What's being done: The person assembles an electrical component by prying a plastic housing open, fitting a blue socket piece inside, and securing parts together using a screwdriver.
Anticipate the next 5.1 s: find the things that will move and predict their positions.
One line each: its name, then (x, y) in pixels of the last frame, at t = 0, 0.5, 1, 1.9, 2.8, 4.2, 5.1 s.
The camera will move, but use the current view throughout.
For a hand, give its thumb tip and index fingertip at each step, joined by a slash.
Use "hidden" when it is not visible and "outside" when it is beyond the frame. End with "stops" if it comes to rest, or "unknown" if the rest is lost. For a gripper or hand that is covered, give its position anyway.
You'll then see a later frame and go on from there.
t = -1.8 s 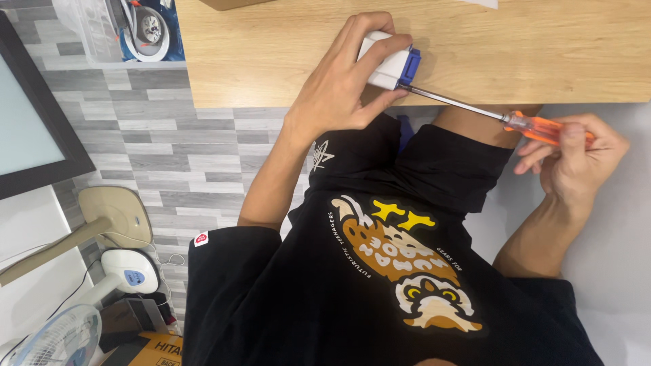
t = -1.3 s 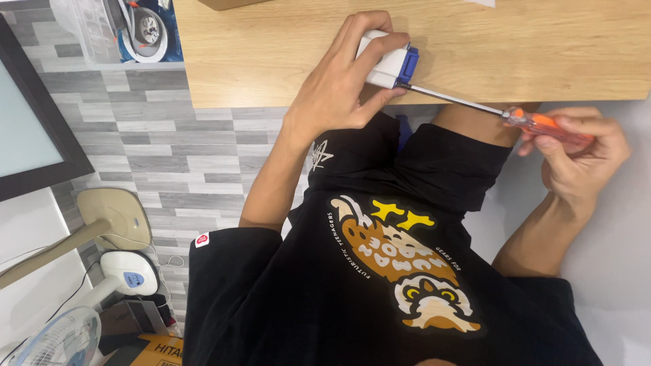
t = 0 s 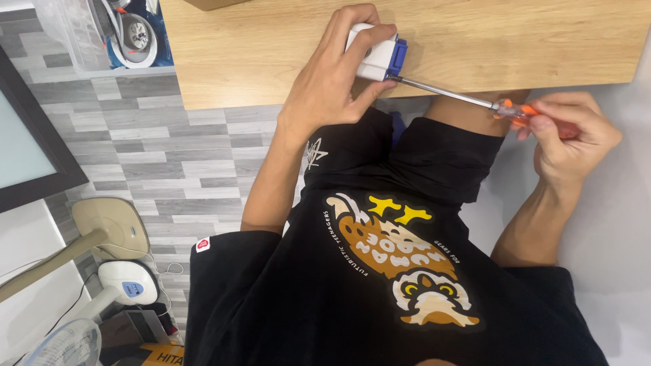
right hand: (534, 110)/(535, 106) (565, 108)/(539, 97) (530, 126)/(545, 103) (533, 112)/(530, 108) (535, 120)/(543, 110) (527, 121)/(543, 107) (539, 134)/(552, 126)

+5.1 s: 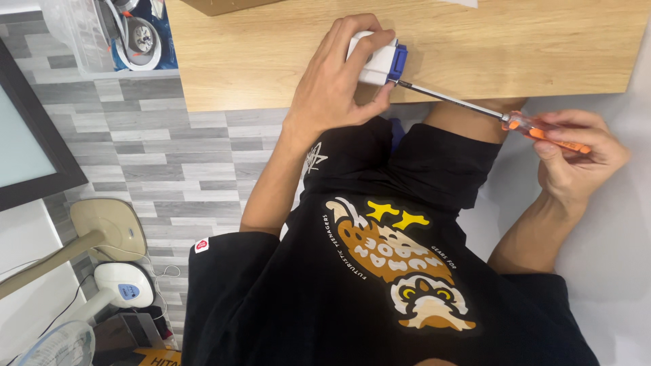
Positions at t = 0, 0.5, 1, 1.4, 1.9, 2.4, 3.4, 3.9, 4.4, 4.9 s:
orange-handled screwdriver: (497, 116) (509, 112) (520, 102) (526, 100) (517, 98) (501, 94) (490, 99) stops
left hand: (392, 81)/(389, 38) (377, 58)/(375, 55) unknown
right hand: (538, 140)/(551, 133) (558, 146)/(564, 135) (558, 140)/(576, 128) (588, 122)/(599, 116) (585, 116)/(590, 107) (569, 108)/(574, 102) (523, 124)/(543, 117) (533, 111)/(540, 106) (543, 108)/(532, 105) (534, 122)/(537, 103)

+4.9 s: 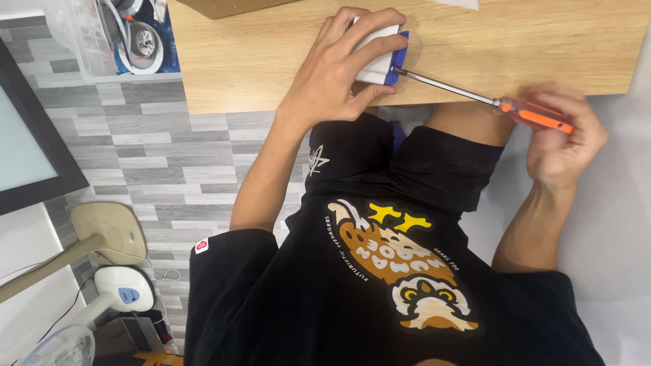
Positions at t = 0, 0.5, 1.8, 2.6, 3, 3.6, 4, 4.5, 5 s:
orange-handled screwdriver: (488, 101) (492, 100) (496, 100) (493, 104) (495, 101) (495, 103) (492, 108) (511, 98) (520, 93)
left hand: (398, 84)/(403, 45) (399, 84)/(403, 44) (390, 73)/(408, 41) (390, 72)/(409, 40) (389, 70)/(408, 40) (390, 71)/(407, 40) (387, 72)/(405, 42) (405, 61)/(410, 53) outside
right hand: (533, 123)/(535, 103) (526, 122)/(545, 108) (538, 115)/(554, 96) (551, 108)/(537, 108) (528, 122)/(548, 107) (526, 125)/(546, 115) (532, 116)/(537, 108) (550, 129)/(566, 112) (569, 127)/(583, 106)

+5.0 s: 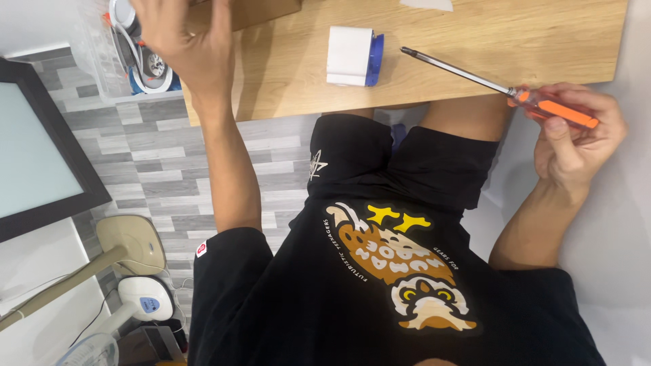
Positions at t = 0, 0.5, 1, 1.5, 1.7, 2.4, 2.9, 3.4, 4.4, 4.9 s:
white and blue socket housing: (355, 57) (357, 57) (363, 57) (364, 62) (366, 62) (369, 62) stops
orange-handled screwdriver: (503, 89) (510, 86) (501, 90) (494, 94) (492, 94) (487, 97) (486, 99) (483, 101) (484, 96) (488, 97)
left hand: outside (385, 74)/(369, 31) (394, 83)/(379, 57) (389, 78)/(384, 59) (384, 77)/(389, 57) (384, 74)/(392, 57) stops
right hand: (553, 119)/(566, 98) (588, 99)/(596, 93) (577, 103)/(586, 94) (570, 98)/(575, 89) (567, 95)/(562, 87) (523, 117)/(545, 106) (528, 112)/(546, 97) (537, 101)/(534, 97) (536, 100)/(538, 89) (527, 108)/(549, 96)

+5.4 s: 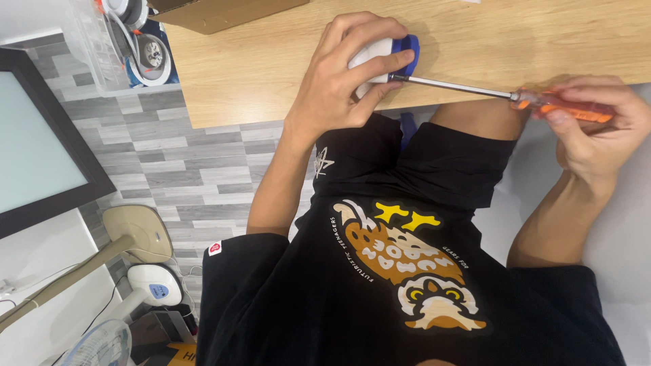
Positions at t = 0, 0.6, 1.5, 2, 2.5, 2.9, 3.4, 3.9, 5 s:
orange-handled screwdriver: (506, 96) (508, 95) (510, 91) (511, 94) (511, 93) (519, 84) (531, 88) (558, 78) (536, 82)
left hand: (400, 74)/(411, 58) (404, 77)/(411, 57) (389, 75)/(412, 57) (387, 73)/(411, 56) (390, 71)/(410, 57) (395, 67)/(410, 55) (405, 69)/(405, 69) outside (398, 81)/(384, 54)
right hand: (550, 110)/(569, 95) (555, 108)/(578, 92) (550, 107)/(580, 90) (567, 104)/(585, 90) (572, 104)/(578, 90) (564, 105)/(601, 92) (580, 112)/(615, 104) (614, 102)/(645, 94) (625, 94)/(626, 83)

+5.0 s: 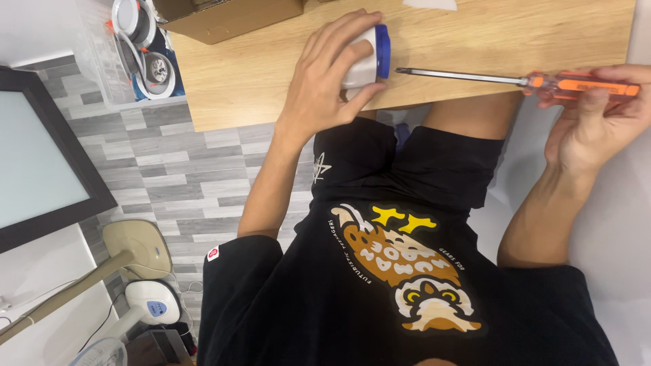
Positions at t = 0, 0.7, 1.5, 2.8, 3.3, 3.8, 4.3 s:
orange-handled screwdriver: (518, 81) (493, 80) (487, 82) (486, 90) (483, 92) (484, 87) (487, 87)
left hand: (387, 80)/(373, 56) (384, 76)/(380, 58) (376, 77)/(384, 59) stops
right hand: (598, 87)/(601, 79) (564, 76)/(576, 73) (530, 97)/(560, 86) (528, 99)/(551, 82) (537, 82)/(537, 80) (553, 81)/(544, 67) (525, 96)/(552, 81)

